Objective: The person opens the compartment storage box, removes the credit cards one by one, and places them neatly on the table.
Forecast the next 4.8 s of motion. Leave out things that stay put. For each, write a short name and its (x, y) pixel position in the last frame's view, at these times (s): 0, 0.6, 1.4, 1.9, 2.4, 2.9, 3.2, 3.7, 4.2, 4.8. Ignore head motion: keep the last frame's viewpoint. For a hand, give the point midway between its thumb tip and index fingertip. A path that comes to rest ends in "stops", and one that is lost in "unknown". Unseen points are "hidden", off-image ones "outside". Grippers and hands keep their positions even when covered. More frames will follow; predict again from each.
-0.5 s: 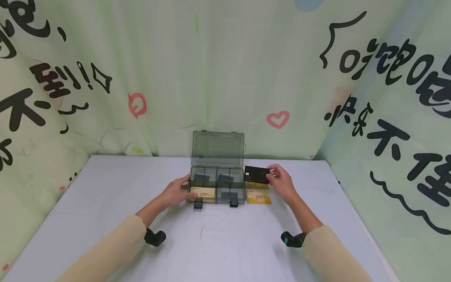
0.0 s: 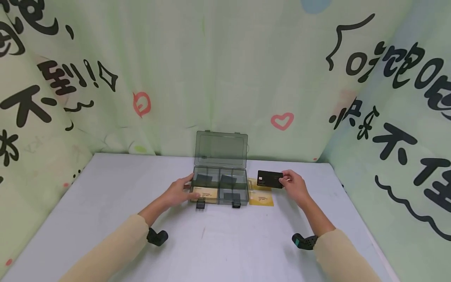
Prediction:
black credit card: (270, 179) (278, 180) (282, 183) stops
right hand: (285, 176) (295, 179) (295, 182) (293, 180) (279, 176) (264, 175) (254, 175) (240, 182) (228, 187) (221, 188)

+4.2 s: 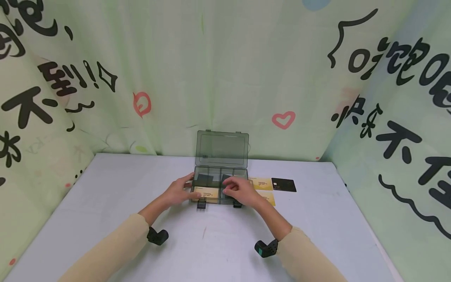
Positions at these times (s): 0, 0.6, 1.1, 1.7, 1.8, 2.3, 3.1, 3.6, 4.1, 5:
gold credit card: (206, 193) (206, 193) (206, 193) (205, 192) (205, 191) (206, 192) (222, 182) (238, 181) (256, 182) (287, 196)
right hand: (229, 187) (222, 188) (220, 189) (219, 189) (220, 188) (223, 191) (238, 181) (253, 177) (271, 177) (302, 190)

